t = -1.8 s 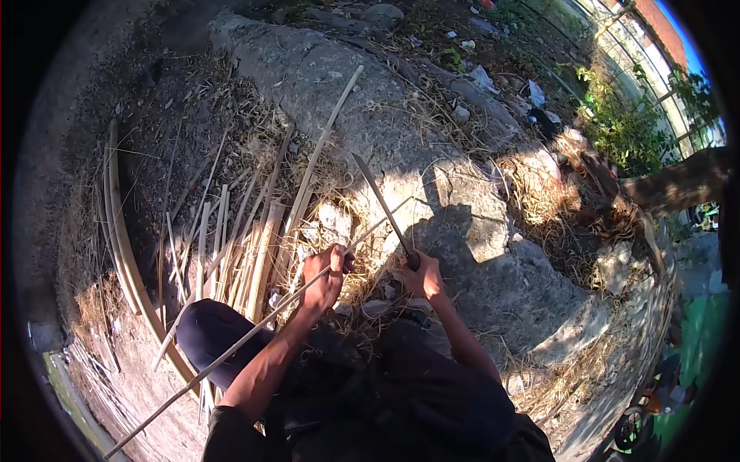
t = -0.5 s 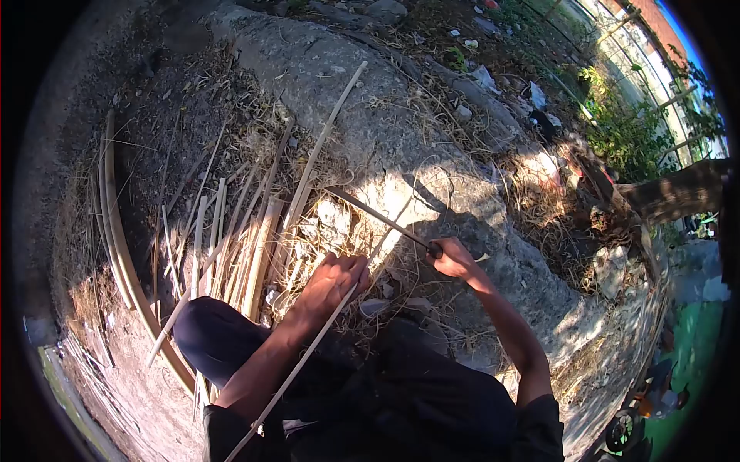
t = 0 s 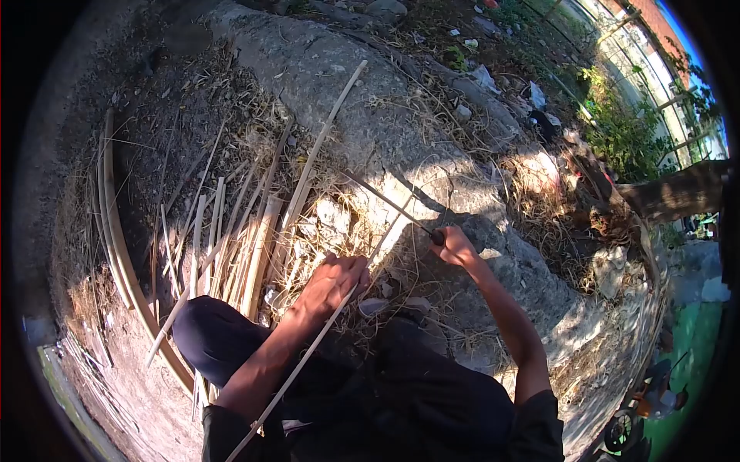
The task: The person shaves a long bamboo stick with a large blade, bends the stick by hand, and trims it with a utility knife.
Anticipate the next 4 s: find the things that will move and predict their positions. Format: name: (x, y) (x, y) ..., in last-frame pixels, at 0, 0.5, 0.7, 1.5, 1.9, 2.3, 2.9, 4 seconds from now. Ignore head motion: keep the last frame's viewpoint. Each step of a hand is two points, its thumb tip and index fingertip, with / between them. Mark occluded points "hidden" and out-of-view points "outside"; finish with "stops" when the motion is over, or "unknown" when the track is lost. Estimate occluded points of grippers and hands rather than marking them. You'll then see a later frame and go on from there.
long thin bamboo stick: (338, 310) (336, 311) (336, 313) (311, 295) (273, 138) (350, 103) (358, 99) (318, 105)
large machete blade: (395, 207) (378, 217) (387, 208) (393, 195) (394, 197) (408, 193) (411, 193) (398, 188)
left hand: (358, 281)/(363, 270) (354, 286)/(361, 269) (358, 284)/(361, 271) (353, 248)/(351, 255) (344, 142)/(368, 160) (379, 109)/(394, 144) (389, 109)/(399, 146) (367, 112)/(372, 150)
right hand: (431, 249)/(437, 246) (426, 252)/(431, 250) (427, 248)/(431, 245) (425, 244)/(432, 243) (395, 243)/(405, 250) (400, 236)/(405, 242) (404, 236)/(407, 242) (408, 200)/(407, 229)

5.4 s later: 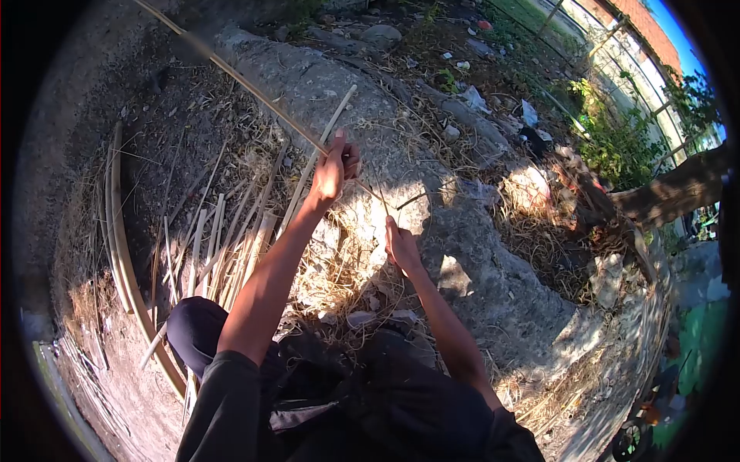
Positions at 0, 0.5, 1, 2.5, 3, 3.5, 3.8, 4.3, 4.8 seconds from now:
long thin bamboo stick: (295, 125) (302, 123) (309, 121) (246, 147) (237, 161) (222, 151) (218, 111) (217, 58) (163, 101)
large machete blade: (385, 206) (385, 205) (396, 210) (404, 248) (405, 249) (406, 250) (412, 251) (382, 308) (382, 308)
left hand: (340, 129)/(345, 164) (346, 132)/(349, 170) (354, 128)/(355, 165) (297, 145)/(308, 173) (288, 153)/(301, 177) (268, 144)/(283, 163) (242, 97)/(250, 116) (227, 55)/(241, 58) (132, 80)/(166, 56)
right hand: (390, 218)/(393, 245) (390, 218)/(393, 243) (399, 229)/(400, 256) (415, 283)/(420, 297) (416, 285)/(420, 302) (416, 286)/(419, 296) (420, 289)/(430, 297) (398, 227)/(395, 221) (220, 136)/(218, 159)

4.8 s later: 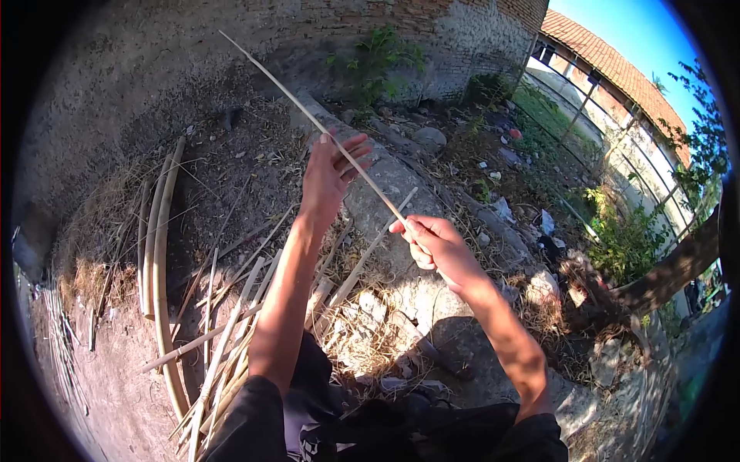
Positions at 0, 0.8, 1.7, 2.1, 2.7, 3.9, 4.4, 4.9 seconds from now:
long thin bamboo stick: (364, 176) (487, 188) (475, 146) (455, 149) (384, 134) (472, 151) (525, 185) (511, 190)
left hand: (324, 138)/(346, 133) (463, 248)/(474, 253) (439, 263)/(441, 254) (430, 226)/(415, 204) (393, 181)/(391, 164) (432, 251)/(435, 253) (422, 261)/(424, 260) (402, 238)/(404, 235)
right hand: (413, 221)/(396, 232) (498, 174)/(477, 168) (466, 196)/(448, 194) (443, 213)/(432, 209) (402, 260)/(397, 257) (540, 143)/(528, 125) (605, 147)/(604, 135) (604, 161)/(603, 158)

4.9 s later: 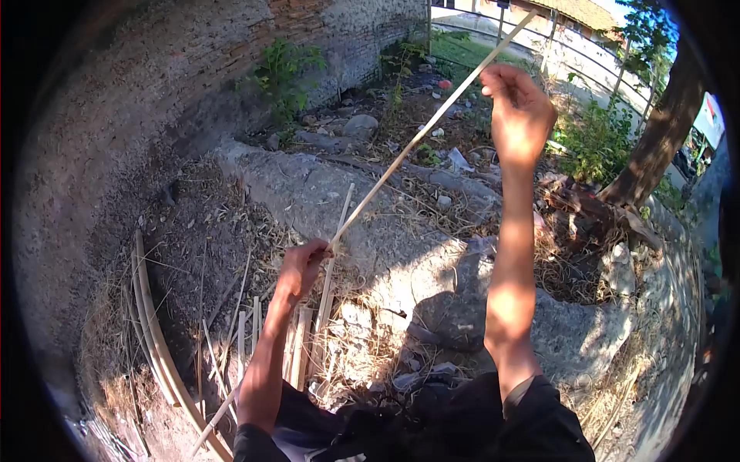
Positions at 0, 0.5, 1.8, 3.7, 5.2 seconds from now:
long thin bamboo stick: (399, 159) (283, 236) (282, 251) hidden (243, 192)
blue utility knife: hidden hidden outside hidden (320, 209)
left hand: (325, 253)/(327, 249) (284, 236)/(286, 233) (283, 234)/(286, 231) unknown
right hand: (492, 71)/(490, 69) (530, 274)/(531, 269) outside unknown

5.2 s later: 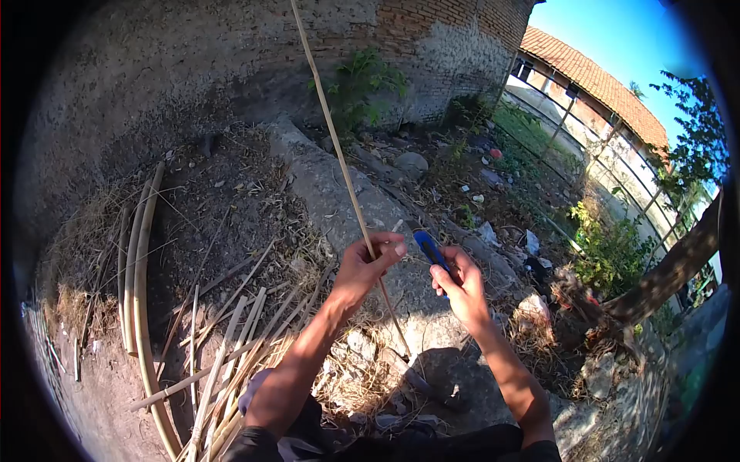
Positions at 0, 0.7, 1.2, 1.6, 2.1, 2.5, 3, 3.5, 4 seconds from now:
long thin bamboo stick: (353, 199) (351, 221) (346, 234) (382, 238) (408, 253) (413, 262) (384, 238) (397, 240) (391, 239)
blue utility knife: (434, 254) (433, 268) (462, 327) (461, 303) (452, 299) (451, 302) (463, 300) (456, 304) (450, 308)
left hand: (401, 247)/(399, 243) (387, 239)/(382, 238) (368, 236)/(369, 242) (401, 262)/(392, 262) (424, 300)/(405, 284) (419, 298)/(407, 289) (394, 271)/(374, 274) (420, 286)/(392, 277) (416, 282)/(388, 275)
right hand: (433, 268)/(436, 255) (434, 276)/(433, 265) (477, 329)/(476, 328) (465, 308)/(463, 301) (460, 302)/(459, 296) (461, 306)/(457, 299) (471, 301)/(466, 294) (467, 295)/(455, 291) (461, 297)/(448, 295)

